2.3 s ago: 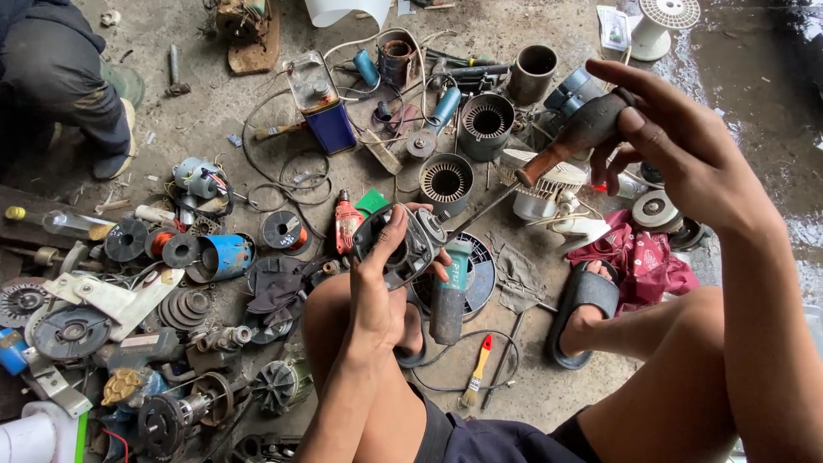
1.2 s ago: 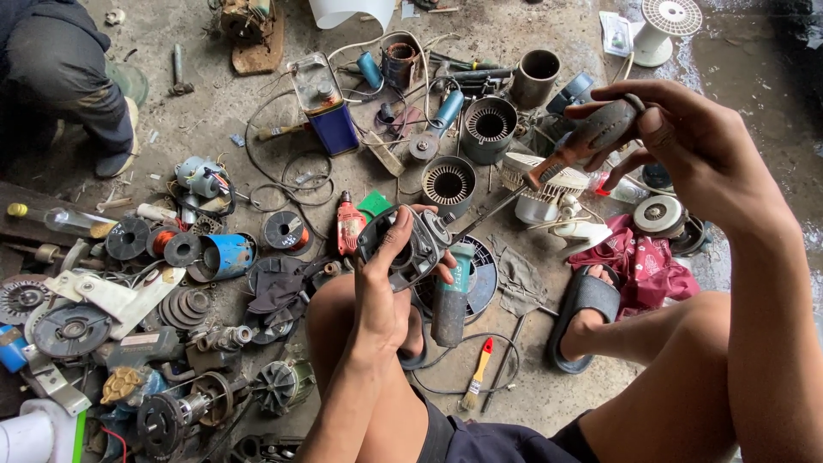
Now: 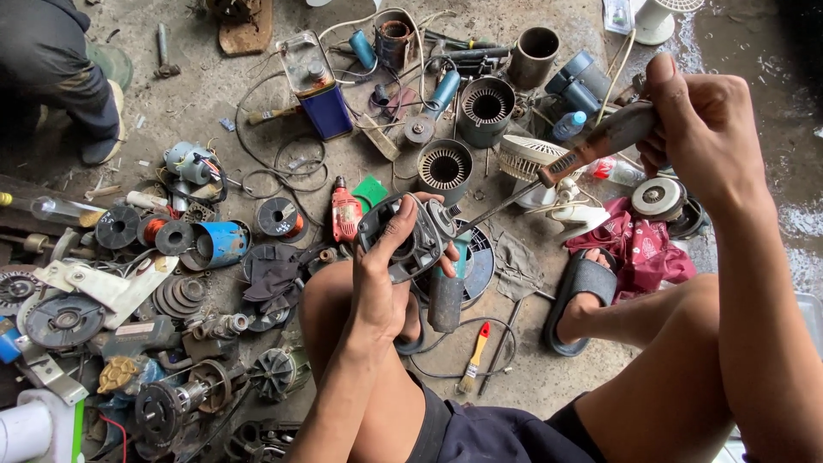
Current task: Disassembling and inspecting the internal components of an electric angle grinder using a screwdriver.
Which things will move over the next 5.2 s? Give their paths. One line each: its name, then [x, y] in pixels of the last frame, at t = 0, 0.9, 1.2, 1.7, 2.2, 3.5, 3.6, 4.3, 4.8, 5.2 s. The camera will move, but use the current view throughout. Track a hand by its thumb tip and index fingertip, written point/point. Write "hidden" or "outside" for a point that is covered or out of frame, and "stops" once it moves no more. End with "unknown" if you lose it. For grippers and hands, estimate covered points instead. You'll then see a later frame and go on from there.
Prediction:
gray metal grinder gear head: [408, 235] [405, 235] [408, 236] [408, 235] [411, 238] [395, 228] [394, 227] [368, 218] [378, 232] [367, 231]
long screwdriver with orange and dark handle: [556, 171] [554, 170] [558, 176] [562, 186] [560, 195] [548, 222] [549, 223] [519, 268] [504, 297] [512, 311]
left hand: [408, 209]/[439, 203] [404, 206]/[436, 200] [406, 209]/[437, 203] [414, 208]/[435, 197] [424, 218]/[430, 196] [342, 218]/[420, 209] [352, 236]/[420, 212] [394, 208]/[382, 198] [375, 204]/[380, 197] [370, 218]/[367, 188]
right hand: [654, 63]/[635, 131] [639, 106]/[634, 115] [619, 144]/[609, 123] [596, 176]/[598, 159] [591, 181]/[597, 170] [583, 237]/[557, 207] [589, 233]/[558, 206] [547, 308]/[532, 289] [523, 314]/[513, 287] [526, 324]/[526, 343]

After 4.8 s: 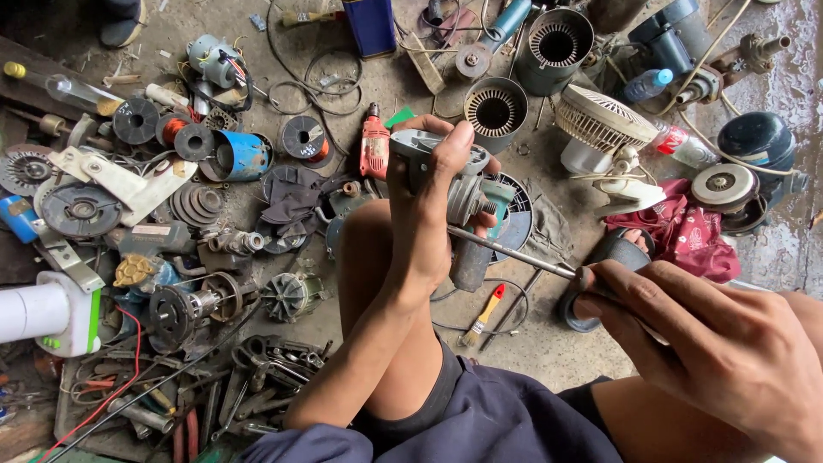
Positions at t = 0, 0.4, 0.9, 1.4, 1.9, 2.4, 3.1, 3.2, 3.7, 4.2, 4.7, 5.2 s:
gray metal grinder gear head: [450, 175] [439, 172] [435, 170] [437, 176] [450, 190] [444, 181] [475, 175] [476, 178] [470, 175] [467, 179] [470, 181] [478, 184]
long screwdriver with orange and dark handle: [583, 277] [580, 291] [590, 298] [588, 312] [589, 321] [593, 300] [611, 285] [609, 289] [602, 296] [594, 313] stops
left hand: [458, 138]/[457, 128] [451, 156]/[445, 115] [451, 167]/[437, 113] [452, 176]/[439, 115] [468, 213]/[461, 126] [463, 186]/[458, 135] [482, 141]/[487, 135] [486, 146]/[488, 134] [476, 161]/[472, 121] [470, 173]/[471, 125] [479, 187]/[477, 126] [490, 198]/[486, 133]
right hand: [602, 300]/[600, 268] [598, 309]/[589, 327] [609, 323]/[612, 285] [603, 357]/[603, 314] [603, 332]/[594, 374] [611, 332]/[603, 271] [630, 336]/[624, 274] [628, 335]/[623, 276] [617, 331]/[613, 294] [610, 354]/[610, 317] [611, 353]/[613, 315] [611, 345]/[616, 328]

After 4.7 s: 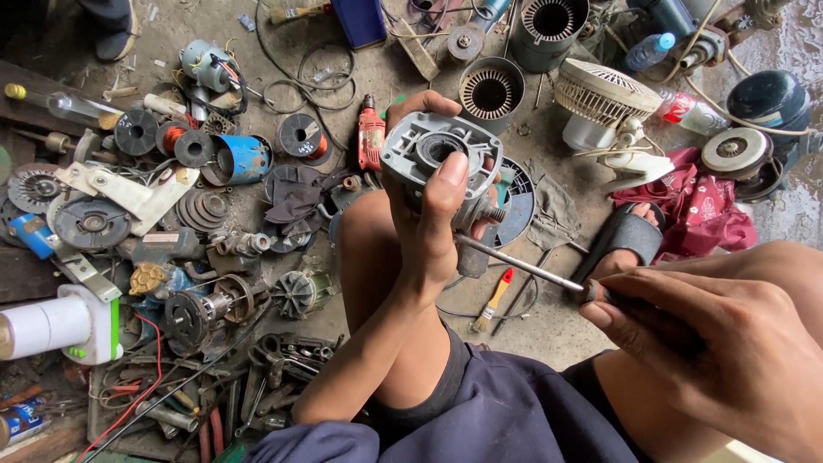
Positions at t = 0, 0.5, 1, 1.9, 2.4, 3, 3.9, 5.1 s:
gray metal grinder gear head: [444, 165] [451, 167] [467, 168] [478, 165] [475, 162] [480, 167] [462, 163] [472, 163]
long screwdriver with orange and dark handle: [590, 292] [593, 294] [679, 250] [663, 234] [675, 230] [665, 227] [634, 255] [624, 258]
left hand: [451, 170]/[448, 107] [462, 181]/[458, 113] [445, 127]/[476, 115] [475, 134]/[484, 113] [487, 142]/[478, 115] [498, 145]/[482, 128] [450, 118]/[479, 123] [459, 130]/[476, 122]
right hand: [603, 333]/[605, 294] [604, 324]/[610, 307] [684, 288]/[694, 243] [674, 280]/[680, 229] [694, 274]/[686, 211] [693, 289]/[664, 247] [663, 301]/[647, 265] [637, 298]/[644, 251]

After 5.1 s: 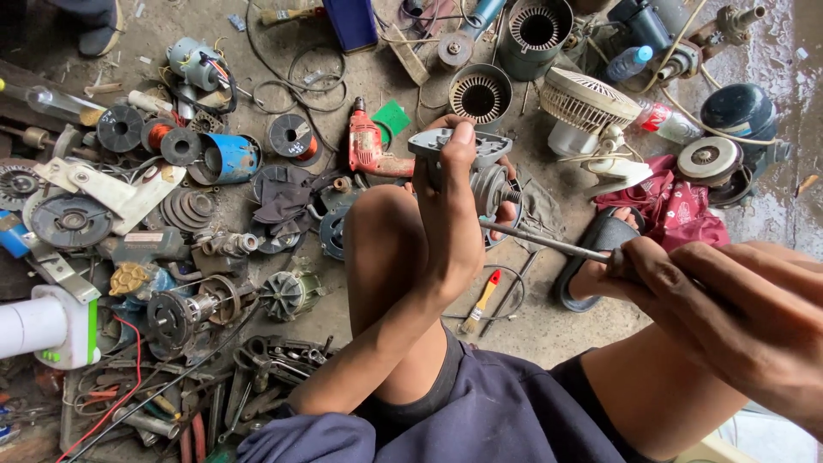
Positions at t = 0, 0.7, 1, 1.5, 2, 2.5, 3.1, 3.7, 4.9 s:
gray metal grinder gear head: [471, 167] [475, 175] [425, 161] [436, 163] [429, 161] [437, 153] [432, 152] [419, 154] [368, 216]
long screwdriver with orange and dark handle: [617, 260] [635, 263] [726, 195] [624, 248] [616, 234] [594, 211] [574, 205] [658, 175] hidden
left hand: [459, 134]/[474, 127] [453, 125]/[474, 131] [352, 120]/[460, 127] [368, 141]/[490, 134] [367, 138]/[475, 129] [428, 112]/[487, 119] [420, 114]/[466, 127] [366, 110]/[431, 119] [233, 242]/[347, 160]
right hand: [630, 298]/[636, 253] [662, 318]/[628, 270] [720, 219]/[731, 184] [629, 273]/[641, 235] [629, 261]/[640, 219] [602, 265]/[612, 204] [589, 239]/[590, 207] [670, 192]/[674, 180] [589, 170]/[615, 179]

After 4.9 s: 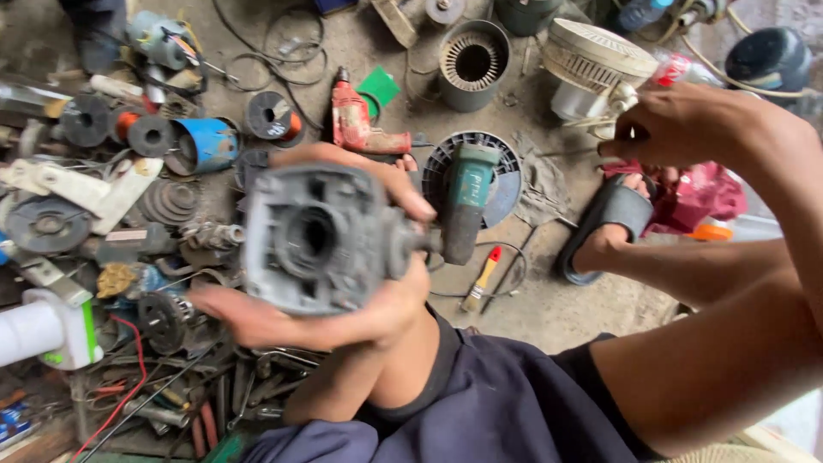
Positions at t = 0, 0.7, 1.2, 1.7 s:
gray metal grinder gear head: [328, 239] [347, 188] [357, 166] [379, 157]
left hand: [172, 282]/[301, 178] [246, 182]/[342, 123] [261, 146]/[363, 98] [279, 138]/[384, 90]
right hand: [616, 148]/[648, 156] [562, 238]/[572, 249] unknown

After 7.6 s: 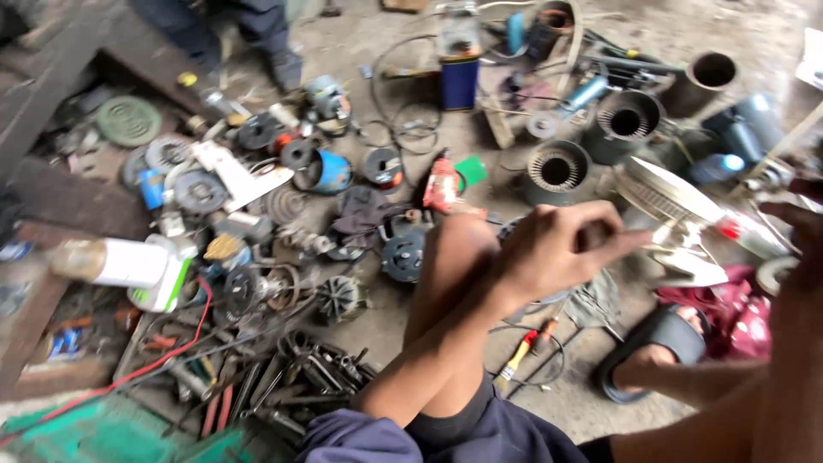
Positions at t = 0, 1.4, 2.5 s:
teal angle grinder motor body: hidden [538, 271] [713, 231]
left hand: [641, 246]/[616, 240] [563, 268]/[531, 254] [729, 285]/[733, 208]
right hand: [803, 244]/[788, 217] outside outside

